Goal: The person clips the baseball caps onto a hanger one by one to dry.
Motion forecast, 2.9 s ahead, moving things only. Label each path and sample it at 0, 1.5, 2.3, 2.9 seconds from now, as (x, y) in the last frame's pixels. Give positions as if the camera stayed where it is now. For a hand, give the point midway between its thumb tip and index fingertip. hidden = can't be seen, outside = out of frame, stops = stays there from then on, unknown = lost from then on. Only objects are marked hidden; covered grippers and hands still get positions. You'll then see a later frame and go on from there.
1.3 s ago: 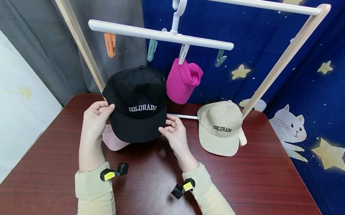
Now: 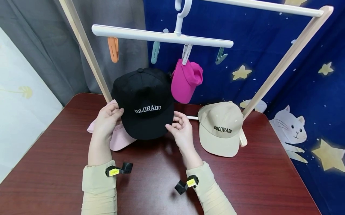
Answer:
right hand: (167, 119) (172, 106) (172, 72) (160, 53)

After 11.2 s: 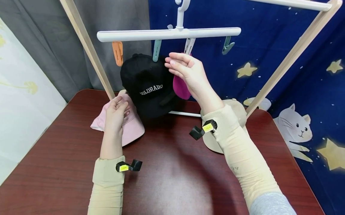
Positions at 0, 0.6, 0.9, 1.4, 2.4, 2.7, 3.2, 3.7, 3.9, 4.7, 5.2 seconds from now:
left hand: (121, 99) (118, 98) (118, 97) (122, 96) (146, 102) (156, 106) (164, 109) (176, 115) (180, 114) (193, 112) (194, 116)
right hand: (167, 58) (175, 61) (180, 64) (189, 69) (211, 80) (218, 86) (233, 97) (245, 105) (249, 108) (254, 121) (249, 124)

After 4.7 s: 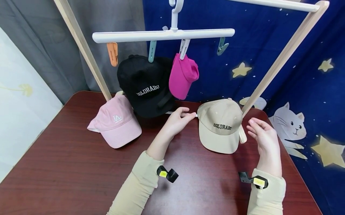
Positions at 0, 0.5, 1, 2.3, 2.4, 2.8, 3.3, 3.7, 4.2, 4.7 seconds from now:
left hand: (189, 111) (190, 115) (194, 119) (197, 126) (197, 126) (197, 126) (196, 126) (194, 126) (192, 126) (195, 131)
right hand: (248, 120) (244, 122) (240, 126) (237, 130) (237, 130) (235, 130) (234, 130) (233, 131) (233, 132) (232, 134)

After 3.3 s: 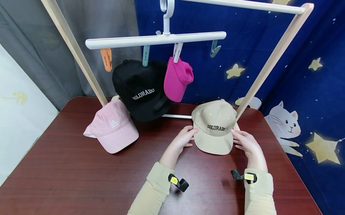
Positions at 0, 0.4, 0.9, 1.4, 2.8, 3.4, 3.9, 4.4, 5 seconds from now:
beige Colorado baseball cap: (215, 127) (213, 127) (213, 127) (213, 127) (212, 124) (213, 122) (214, 121) (215, 118) (218, 116)
left hand: (193, 128) (191, 128) (189, 128) (192, 133) (192, 132) (192, 129) (193, 127) (193, 124) (194, 121)

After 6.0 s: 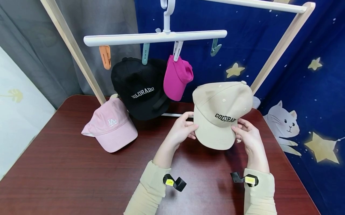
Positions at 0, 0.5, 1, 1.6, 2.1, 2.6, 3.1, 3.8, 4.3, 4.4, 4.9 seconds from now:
beige Colorado baseball cap: (220, 114) (221, 113) (219, 109) (216, 104) (216, 102) (216, 103) (215, 103) (212, 104) stops
left hand: (196, 121) (197, 123) (197, 119) (194, 116) (194, 115) (194, 114) (193, 115) stops
right hand: (231, 123) (232, 122) (232, 118) (229, 113) (230, 111) (235, 103) (242, 78) (230, 54) (223, 48) (222, 47) (218, 47)

